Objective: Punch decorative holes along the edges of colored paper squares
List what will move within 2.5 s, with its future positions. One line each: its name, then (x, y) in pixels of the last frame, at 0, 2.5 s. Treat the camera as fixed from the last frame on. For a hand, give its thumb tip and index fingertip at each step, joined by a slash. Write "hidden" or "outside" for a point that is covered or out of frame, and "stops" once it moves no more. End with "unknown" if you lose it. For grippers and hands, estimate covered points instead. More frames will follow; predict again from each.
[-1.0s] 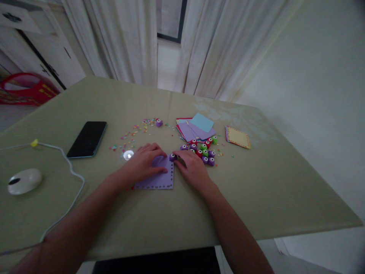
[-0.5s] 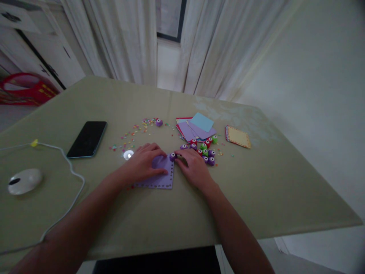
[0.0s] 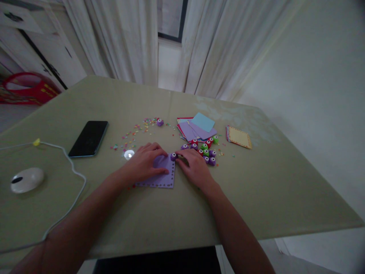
left hand: (167, 170)/(167, 158) (192, 144)/(184, 141)

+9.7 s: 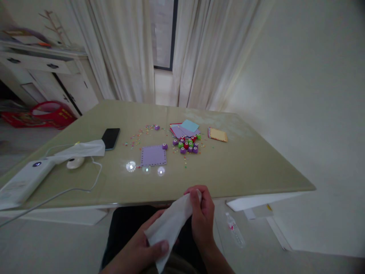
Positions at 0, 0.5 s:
left hand: (168, 242)/(172, 213) (166, 220)/(167, 209)
right hand: (194, 190)/(189, 196) (183, 209)/(181, 190)

